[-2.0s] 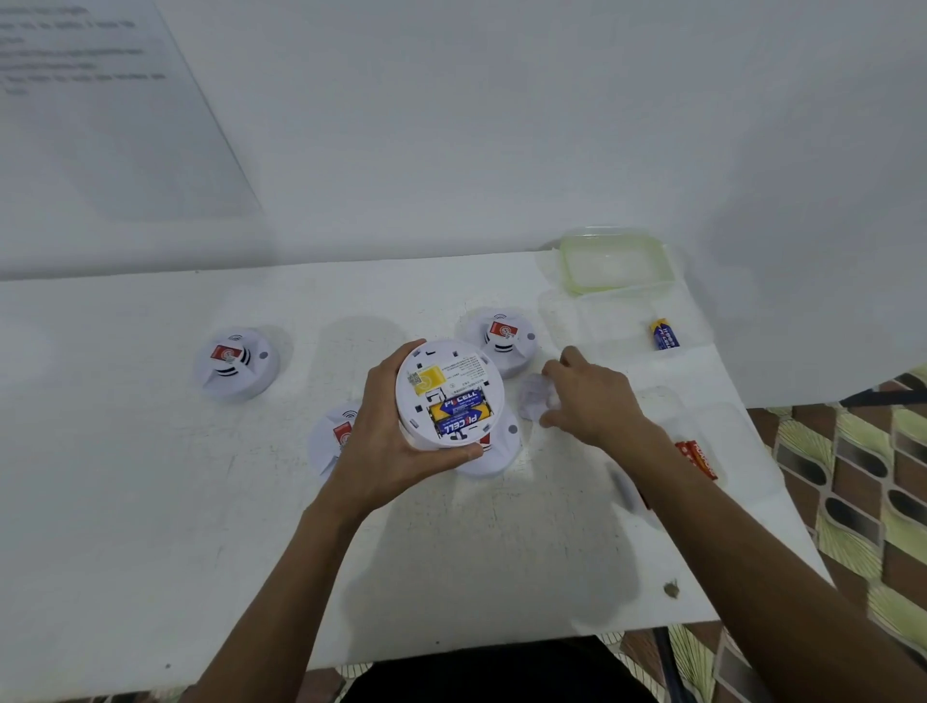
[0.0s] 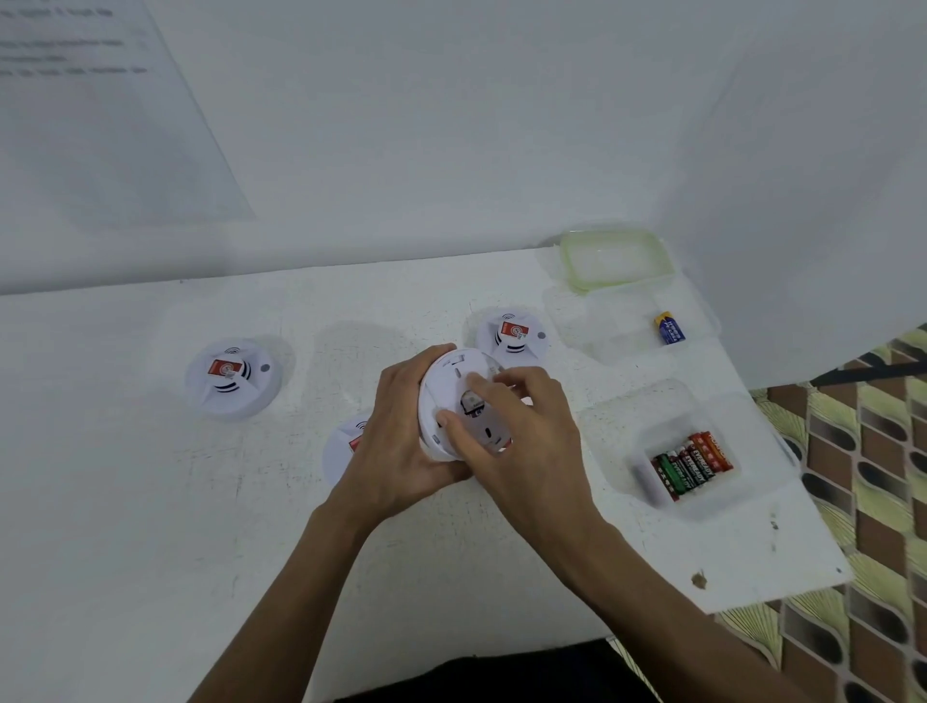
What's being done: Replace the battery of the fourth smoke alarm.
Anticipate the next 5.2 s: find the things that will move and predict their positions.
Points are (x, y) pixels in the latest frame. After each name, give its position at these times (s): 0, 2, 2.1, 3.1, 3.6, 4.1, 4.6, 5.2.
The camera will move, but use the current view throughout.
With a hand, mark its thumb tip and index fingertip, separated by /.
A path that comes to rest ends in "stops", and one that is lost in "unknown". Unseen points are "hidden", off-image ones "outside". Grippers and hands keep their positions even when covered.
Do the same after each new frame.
white round smoke alarm: (461, 404) (474, 409) (472, 411) (470, 419) stops
left hand: (503, 488)/(457, 361) (495, 474)/(457, 337) (495, 478)/(461, 343) (479, 466)/(463, 377) (487, 482)/(458, 352) (483, 478)/(458, 357) (464, 475)/(445, 371) (471, 471)/(449, 366)

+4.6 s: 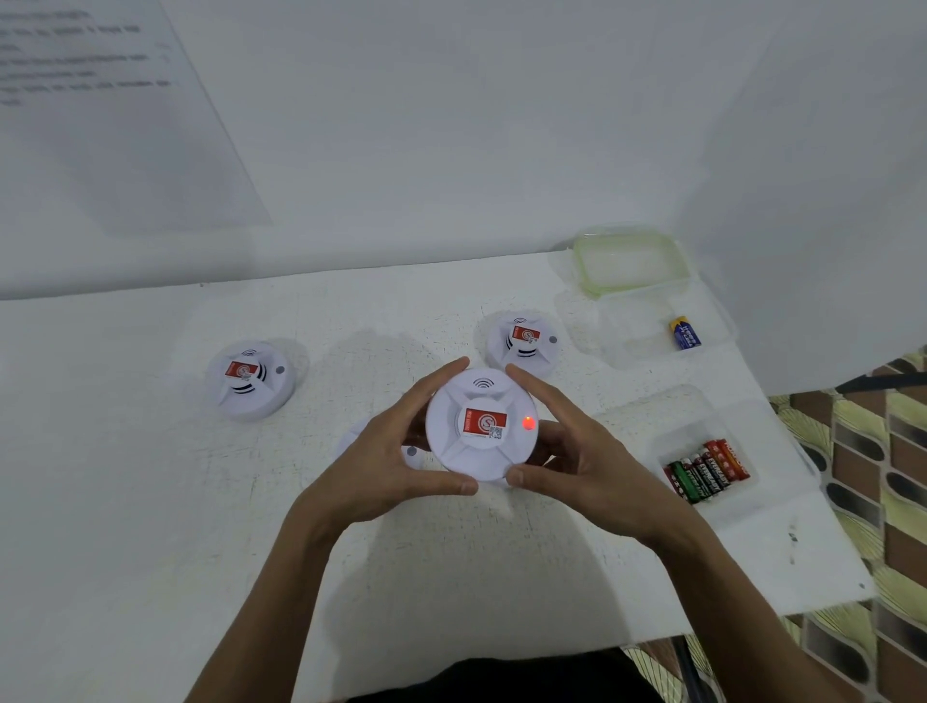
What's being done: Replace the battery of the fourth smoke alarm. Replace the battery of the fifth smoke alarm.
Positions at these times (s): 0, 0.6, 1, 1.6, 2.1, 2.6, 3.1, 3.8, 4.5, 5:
white round smoke alarm: (481, 422) (482, 423) (479, 425) (479, 426) (478, 426) (478, 425) (445, 374) (412, 349) stops
left hand: (472, 479)/(454, 375) (479, 476)/(458, 371) (478, 479)/(456, 374) (478, 481)/(456, 375) (479, 482)/(456, 373) (476, 480)/(454, 375) (454, 424)/(420, 340) (423, 390)/(391, 336) (277, 407)/(236, 345) (292, 402)/(242, 337)
right hand: (505, 470)/(507, 368) (505, 470)/(507, 368) (502, 471)/(506, 372) (499, 470)/(506, 372) (500, 472)/(506, 371) (499, 469)/(506, 372) (461, 418)/(470, 338) (429, 379)/(431, 326) (325, 364)/(312, 348) (297, 362)/(290, 347)

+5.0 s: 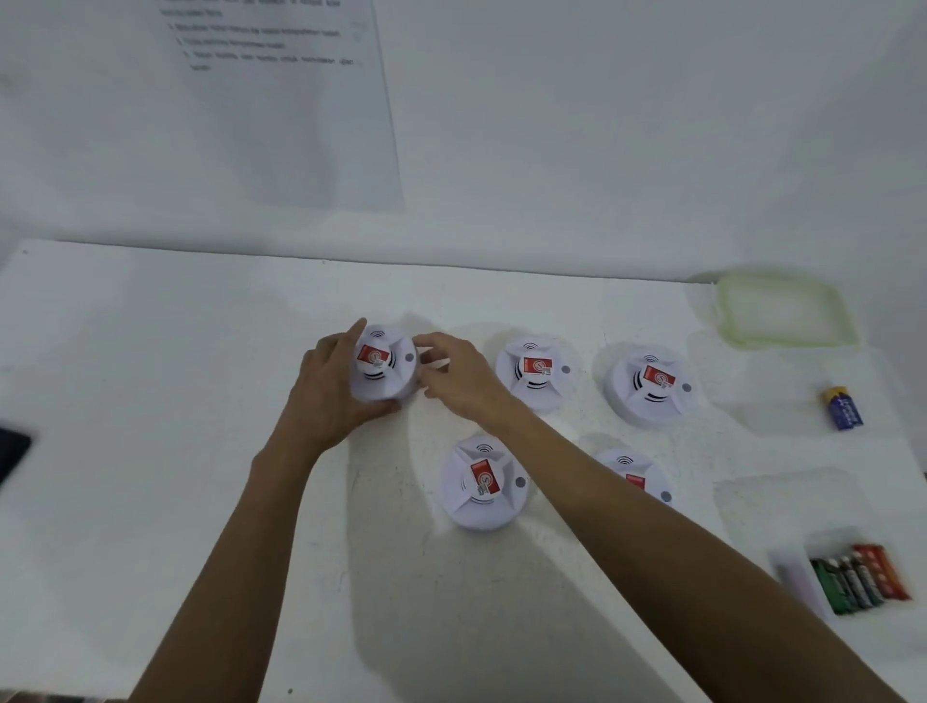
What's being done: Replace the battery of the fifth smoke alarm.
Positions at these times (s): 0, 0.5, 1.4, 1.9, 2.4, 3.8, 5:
white round smoke alarm: (381, 362) (550, 382) (656, 452) (656, 462) (694, 445) (639, 457) (702, 502)
white plastic mounting plate: hidden hidden (650, 450) (651, 459) (681, 437) (731, 448) (781, 489)
red and black AA battery: hidden hidden hidden hidden hidden (660, 492) (696, 527)
red and black AA battery: hidden hidden hidden hidden hidden (630, 462) (687, 503)
left hand: (402, 404)/(363, 327) (569, 440)/(533, 324) (626, 508)/(626, 372) (627, 519)/(639, 393) (668, 463)/(690, 401) (659, 523)/(598, 381) (711, 555)/(654, 412)
right hand: (418, 366)/(409, 348) (602, 387)/(588, 362) (622, 488)/(674, 407) (618, 493)/(672, 414) (663, 478)/(700, 387) (749, 443)/(725, 446) (690, 504)/(700, 501)

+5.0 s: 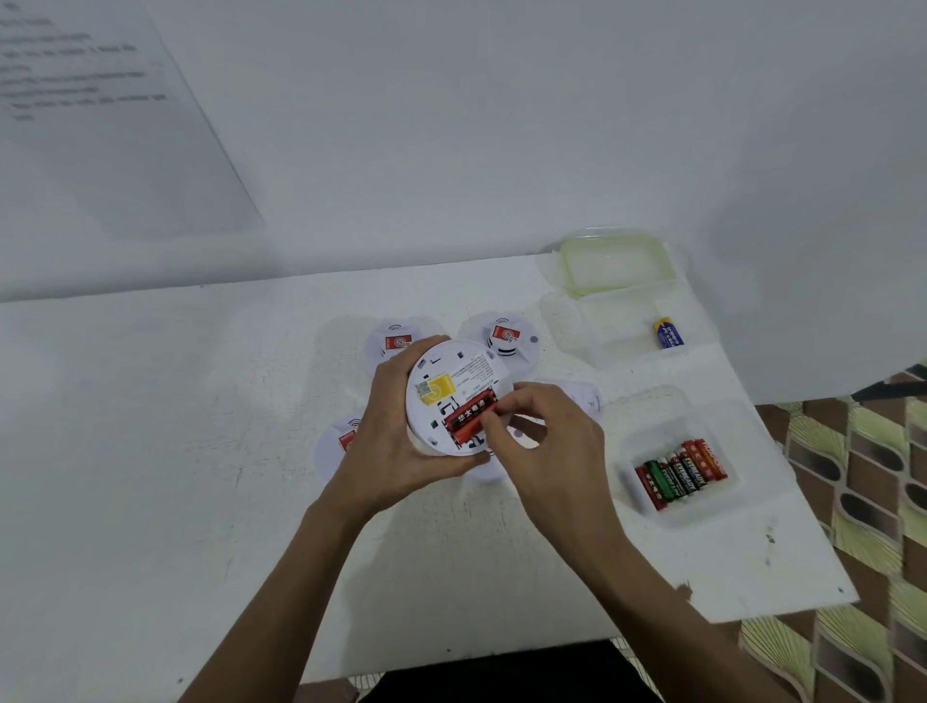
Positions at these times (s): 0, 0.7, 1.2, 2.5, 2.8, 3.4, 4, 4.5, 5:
white round smoke alarm: (458, 397) (471, 403) (536, 399) (683, 441) (660, 440) (625, 438) (595, 433) (594, 430) (587, 435)
red and black AA battery: (474, 425) (495, 429) (726, 434) (662, 495) stops
red and black AA battery: (469, 409) (483, 415) (550, 411) hidden hidden (702, 459) (681, 489) stops
left hand: (482, 442)/(443, 343) (501, 451)/(456, 344) (567, 454)/(514, 347) (730, 478)/(682, 386) unknown
right hand: (488, 415)/(494, 410) (509, 414)/(520, 409) (718, 427)/(721, 420) (652, 451)/(630, 459) (669, 468)/(646, 472) (696, 456)/(697, 441) (677, 458)/(664, 455) (690, 325)/(669, 308) (681, 328)/(671, 319)

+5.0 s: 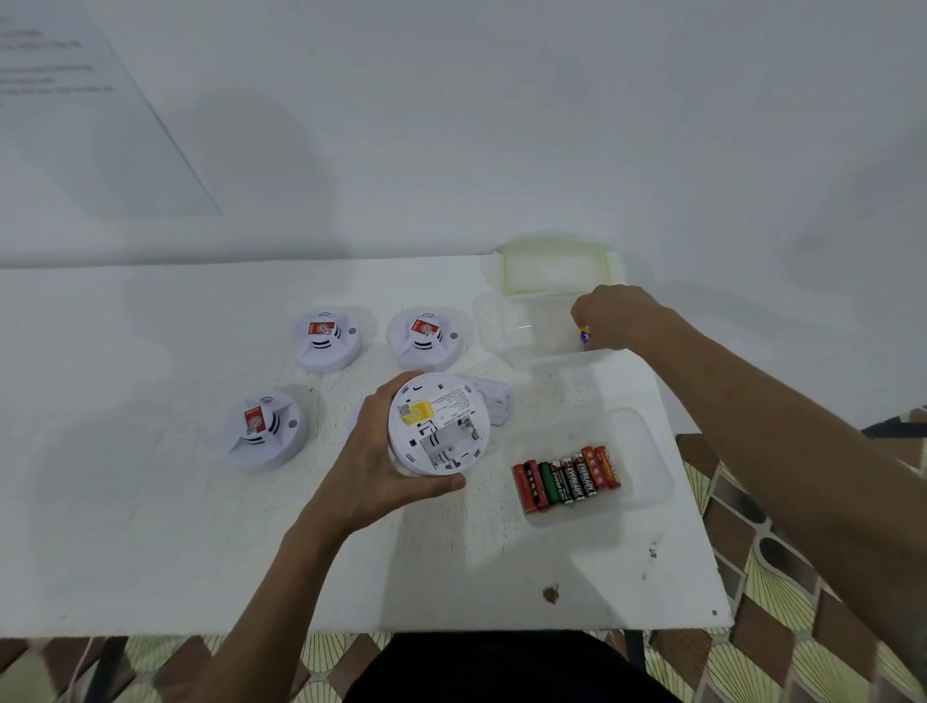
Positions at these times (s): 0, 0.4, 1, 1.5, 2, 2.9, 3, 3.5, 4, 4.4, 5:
white round smoke alarm: (439, 423) (436, 421) (431, 417) (434, 421) (431, 418) (435, 421) (433, 420) (430, 406) (428, 395) (426, 394) (385, 403)
white plastic mounting plate: (495, 400) (495, 400) (495, 400) (495, 400) (495, 400) (495, 400) (495, 400) (495, 400) (486, 399) (479, 398) (468, 397)
blue and yellow AA battery: (585, 336) (549, 319) (452, 417) (449, 429) (440, 428) (444, 432) (443, 431) (440, 416) (439, 406) (435, 407) (395, 414)
blue and yellow AA battery: (596, 336) (596, 336) (596, 336) (596, 336) (590, 333) (578, 326) (577, 325) (487, 358) (445, 420) (441, 422) (402, 425)
left hand: (464, 479)/(428, 373) (462, 478)/(424, 371) (459, 472)/(428, 364) (462, 478)/(434, 367) (454, 474)/(423, 367) (456, 470)/(425, 373) (456, 469)/(423, 372) (455, 455)/(417, 354) (445, 441)/(410, 358) (441, 440)/(404, 351) (407, 447)/(366, 354)
right hand: (600, 334)/(594, 325) (558, 321)/(561, 310) (464, 416)/(456, 400) (461, 440)/(428, 437) (534, 337)/(521, 320) (596, 329)/(587, 328) (589, 329)/(578, 327) (490, 359)/(496, 336) (469, 405)/(471, 400) (460, 416)/(457, 401) (466, 409)/(474, 390)

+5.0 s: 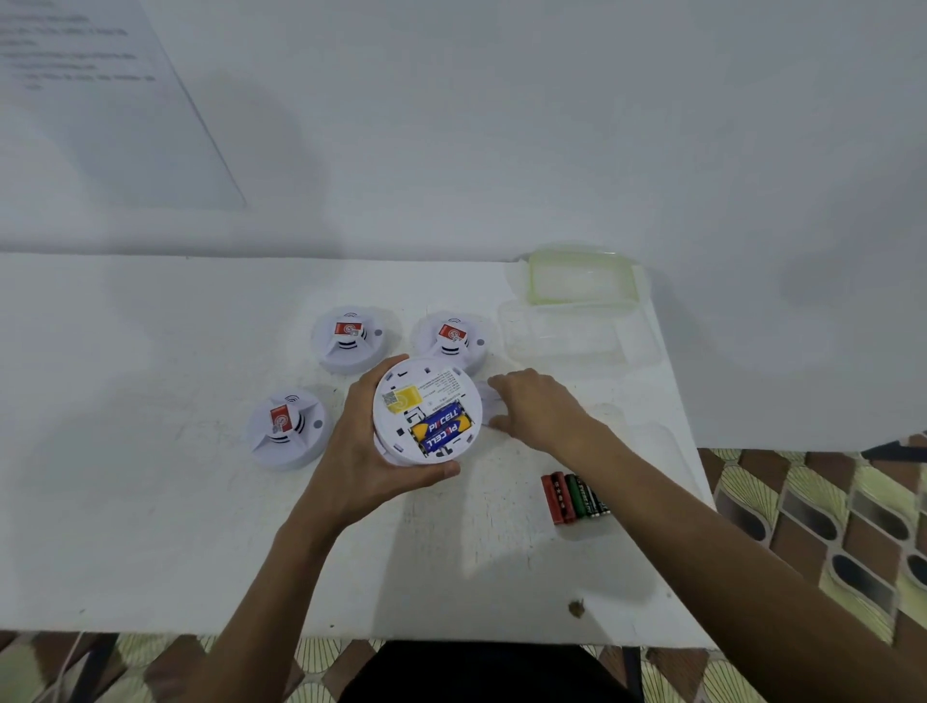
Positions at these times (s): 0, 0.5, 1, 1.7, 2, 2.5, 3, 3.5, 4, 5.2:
white round smoke alarm: (427, 410) (420, 405) (435, 398) (448, 397) (448, 394) (457, 395) (449, 397) (476, 405) (478, 410) (478, 412)
white plastic mounting plate: (491, 404) (488, 398) (487, 375) (459, 401) (458, 399) (467, 397) hidden hidden hidden hidden
left hand: (451, 456)/(408, 360) (439, 448)/(403, 357) (453, 446)/(422, 357) (478, 439)/(449, 339) (472, 430)/(446, 340) (477, 424)/(449, 361) (484, 451)/(447, 335) (500, 464)/(472, 359) (494, 464)/(478, 356) (481, 472)/(472, 355)
right hand: (493, 418)/(501, 398) (487, 380)/(498, 379) (453, 376)/(485, 366) (430, 410)/(441, 382) (430, 410)/(440, 382) (425, 398)/(447, 366) (483, 387)/(475, 349) (516, 404)/(502, 347) (522, 412)/(505, 354) (504, 434)/(507, 356)

